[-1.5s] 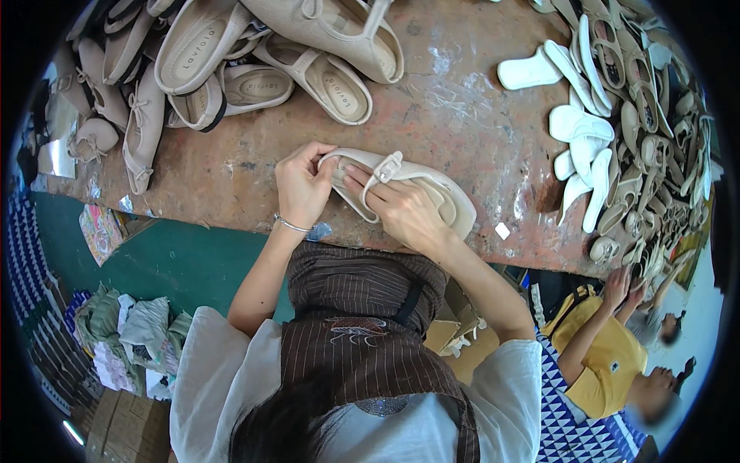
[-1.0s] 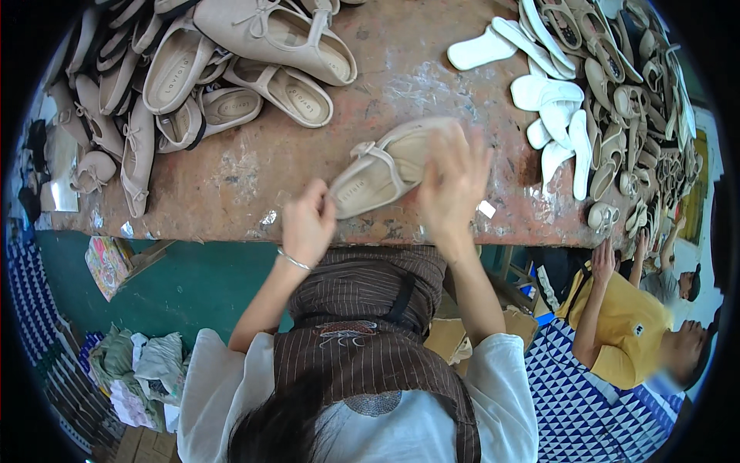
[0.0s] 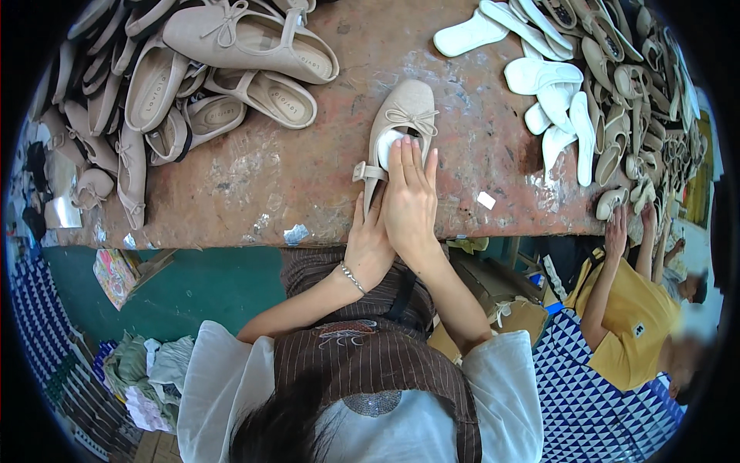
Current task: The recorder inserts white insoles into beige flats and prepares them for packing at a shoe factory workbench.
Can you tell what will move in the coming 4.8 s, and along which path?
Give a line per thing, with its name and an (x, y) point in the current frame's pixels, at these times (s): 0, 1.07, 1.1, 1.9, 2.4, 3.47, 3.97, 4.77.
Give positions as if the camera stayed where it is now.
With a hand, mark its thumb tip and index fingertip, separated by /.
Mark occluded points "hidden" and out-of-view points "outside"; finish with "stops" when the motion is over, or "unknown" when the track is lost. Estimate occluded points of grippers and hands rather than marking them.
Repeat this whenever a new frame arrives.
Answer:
beige flat shoe with bow and strap: (399, 145) (393, 132) (393, 124) hidden hidden hidden hidden hidden
white insole with beige top: (391, 148) (387, 138) (387, 130) hidden hidden hidden hidden hidden
beige flat shoe with bow and strap: hidden (593, 15) (593, 15) (593, 15) (569, 4) (416, 120) (388, 198) (379, 187)
white insole with beige top: (472, 35) (472, 35) (472, 35) (507, 131) (492, 153) (514, 211) (431, 213) (390, 197)
beige flat shoe with bow and strap: hidden outside outside outside outside (432, 66) stops
left hand: (399, 232)/(397, 200) (391, 210)/(386, 173) (384, 202)/(381, 167) outside outside (370, 145)/(376, 136) (331, 215)/(307, 187) (338, 189)/(321, 172)
right hand: (400, 159)/(401, 125) (390, 152)/(385, 144) (402, 148)/(393, 137) (522, 109)/(506, 94) (486, 138)/(477, 116) (536, 199)/(513, 176) (417, 225)/(409, 210) (372, 201)/(368, 196)

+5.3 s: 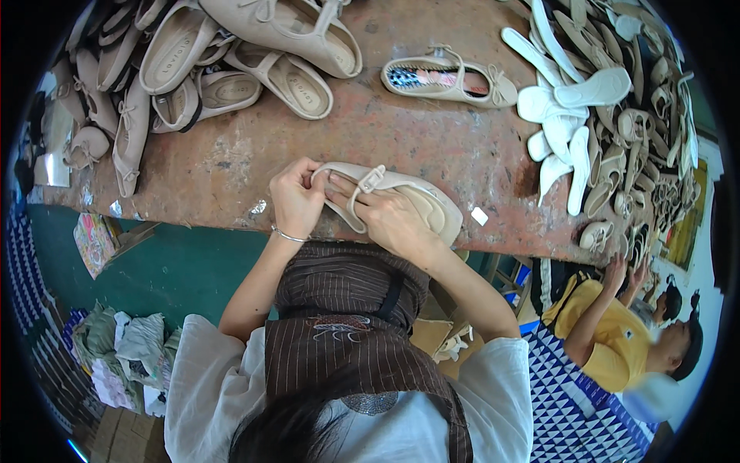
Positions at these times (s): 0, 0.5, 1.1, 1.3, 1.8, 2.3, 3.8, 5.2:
beige flat shoe with bow and strap: (387, 194) (420, 185) (424, 160) (428, 160) (423, 158) (423, 150) hidden hidden
white insole with beige top: (405, 206) (422, 179) (428, 157) (422, 172) (435, 148) hidden hidden hidden
beige flat shoe with bow and strap: (449, 81) (449, 81) (449, 81) (449, 81) (449, 81) (449, 81) (385, 197) (384, 192)
white insole with beige top: (593, 89) (593, 89) (593, 89) (593, 89) (593, 89) (593, 89) (490, 231) (388, 199)
left hand: (323, 172)/(320, 173) (357, 213)/(349, 215) (389, 249)/(396, 213) (392, 246)/(398, 214) (393, 244)/(397, 219) (395, 251)/(403, 211) (346, 223)/(351, 210) (331, 173)/(324, 164)
right hand: (361, 226)/(341, 201) (456, 164)/(482, 140) (418, 173)/(424, 155) (417, 181)/(435, 150) (410, 183)/(420, 160) (414, 158)/(418, 151) (493, 213)/(481, 196) (367, 209)/(360, 190)

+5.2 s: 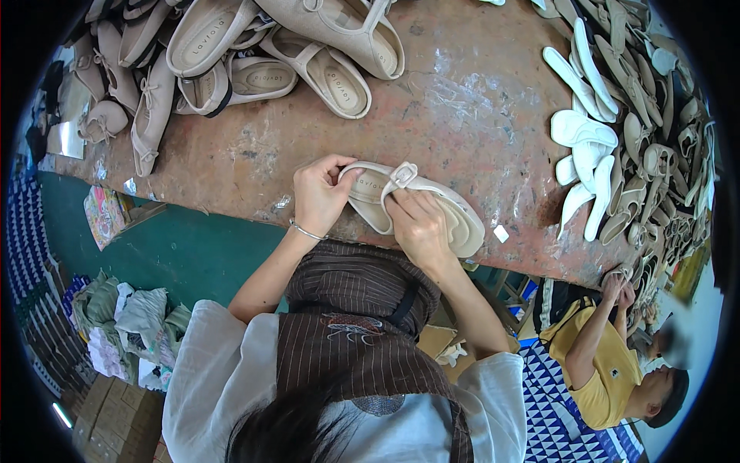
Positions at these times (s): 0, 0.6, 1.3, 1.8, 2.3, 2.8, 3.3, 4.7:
beige flat shoe with bow and strap: (410, 199) (429, 188) (447, 164) (454, 170) (447, 157) hidden hidden hidden
white insole with beige top: (416, 208) (430, 187) (442, 164) (464, 171) hidden hidden hidden hidden
beige flat shoe with bow and strap: hidden hidden hidden hidden hidden (628, 84) (623, 82) (401, 195)
white insole with beige top: (582, 128) (582, 128) (582, 128) (582, 128) (582, 128) (574, 126) (548, 189) (410, 214)
left hand: (359, 174)/(353, 163) (353, 180)/(349, 182) (418, 250)/(428, 217) (421, 250)/(432, 219) (423, 244)/(432, 210) unknown
right hand: (392, 214)/(388, 194) (441, 205)/(439, 186) (445, 182)/(451, 158) (447, 186)/(475, 153) (442, 162)/(446, 155) (571, 121)/(587, 137) (533, 200)/(541, 163) (391, 221)/(390, 206)

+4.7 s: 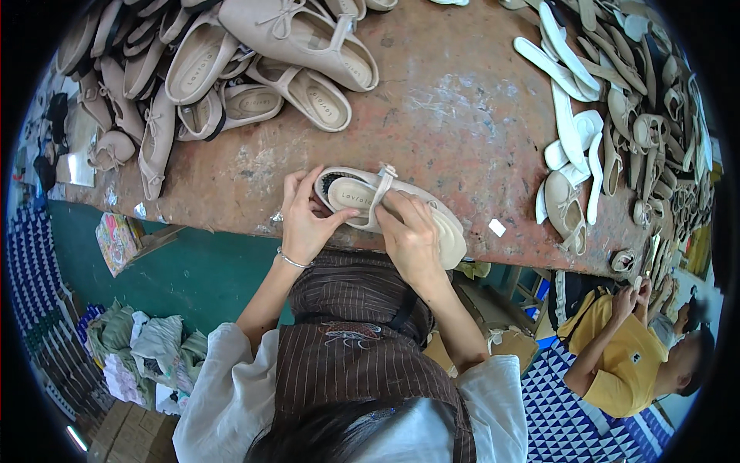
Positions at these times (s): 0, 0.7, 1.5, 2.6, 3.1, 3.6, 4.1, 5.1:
beige flat shoe with bow and strap: (391, 199) (388, 198) (411, 187) (433, 164) (421, 169) (422, 164) (425, 169) (424, 159)
white insole with beige top: (399, 215) (390, 208) (417, 186) (441, 164) (434, 166) (427, 179) (434, 164) (427, 167)
left hand: (355, 213)/(320, 168) (344, 186)/(330, 171) (353, 210)/(347, 210) (408, 253)/(416, 228) (410, 258)/(415, 230) (409, 263)/(417, 237) (406, 255)/(410, 236) (427, 232)/(421, 186)
right hand: (384, 225)/(381, 210) (377, 214)/(373, 201) (458, 174)/(470, 148) (426, 182)/(436, 151) (427, 186)/(425, 163) (403, 206)/(409, 176) (413, 192)/(424, 166) (494, 211)/(490, 192)

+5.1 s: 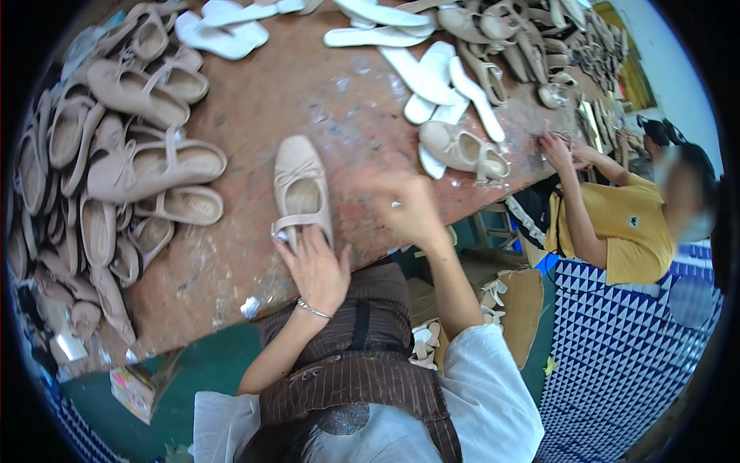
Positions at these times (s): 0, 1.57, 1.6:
white insole with beige top: (419, 75) (409, 94) (408, 101)
right hand: (384, 198)/(366, 186) (402, 78)/(390, 82) (403, 87)/(388, 88)

